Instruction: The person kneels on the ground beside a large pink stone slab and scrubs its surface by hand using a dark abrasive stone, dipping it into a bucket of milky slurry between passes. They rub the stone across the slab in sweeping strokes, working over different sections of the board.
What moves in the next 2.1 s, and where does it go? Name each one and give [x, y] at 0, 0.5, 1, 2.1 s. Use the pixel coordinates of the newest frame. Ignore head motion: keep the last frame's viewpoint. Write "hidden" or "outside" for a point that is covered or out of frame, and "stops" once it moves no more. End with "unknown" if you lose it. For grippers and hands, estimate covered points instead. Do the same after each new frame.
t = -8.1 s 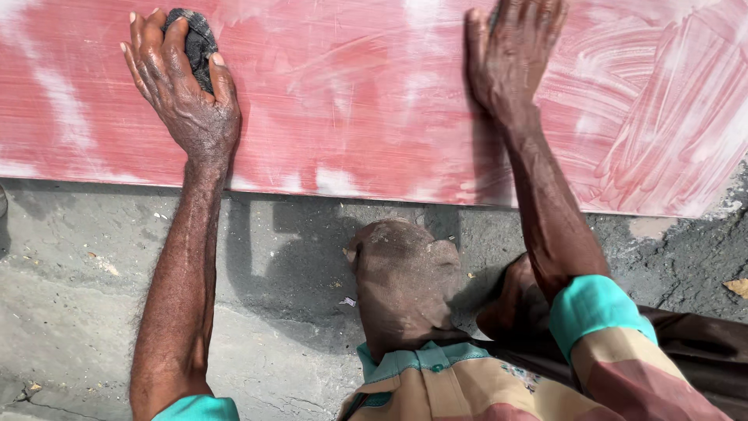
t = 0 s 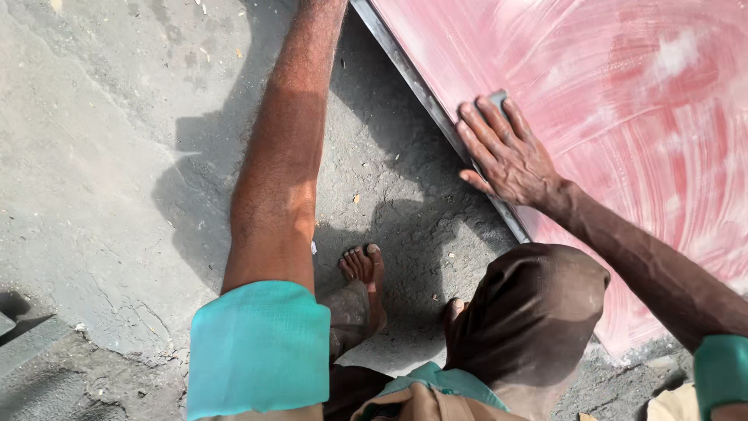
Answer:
flat grey abrasive piece: [497, 102] [500, 63] [503, 24] hidden

